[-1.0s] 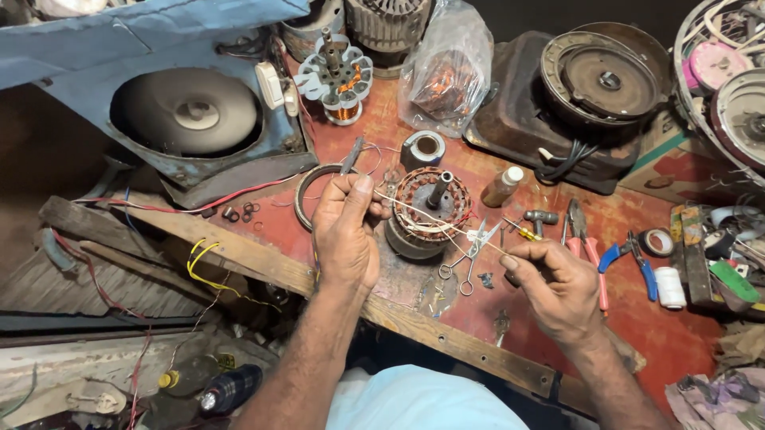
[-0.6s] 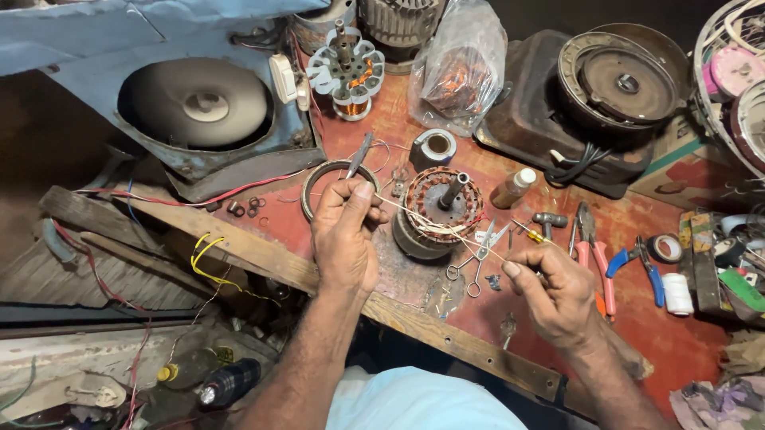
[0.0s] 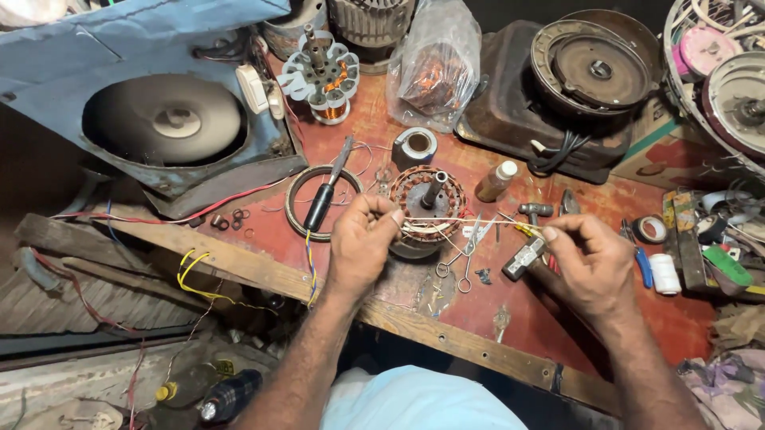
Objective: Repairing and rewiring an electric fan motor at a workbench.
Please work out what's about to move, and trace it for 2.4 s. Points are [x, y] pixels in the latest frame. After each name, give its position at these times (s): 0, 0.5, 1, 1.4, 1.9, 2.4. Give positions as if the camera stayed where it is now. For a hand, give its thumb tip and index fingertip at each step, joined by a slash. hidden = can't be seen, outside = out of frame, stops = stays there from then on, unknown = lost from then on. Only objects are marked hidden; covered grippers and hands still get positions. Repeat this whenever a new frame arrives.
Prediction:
thin cream-colored wire sleeve: [469, 221] [480, 251] [530, 259] [568, 281] [584, 284] [556, 294]
small steel scissors: [467, 251] [467, 251] [467, 251] [483, 241] [477, 243] [516, 260]
left hand: [398, 213]/[396, 210] [441, 234]/[446, 236] [519, 255]/[517, 260] [475, 292]/[475, 274] [466, 271]/[462, 258] [507, 291]/[499, 280]
right hand: [546, 233]/[549, 230] [566, 241]/[569, 225] [544, 266]/[541, 261] [565, 266]/[551, 261] [576, 265]/[566, 261] [544, 255]/[538, 258]

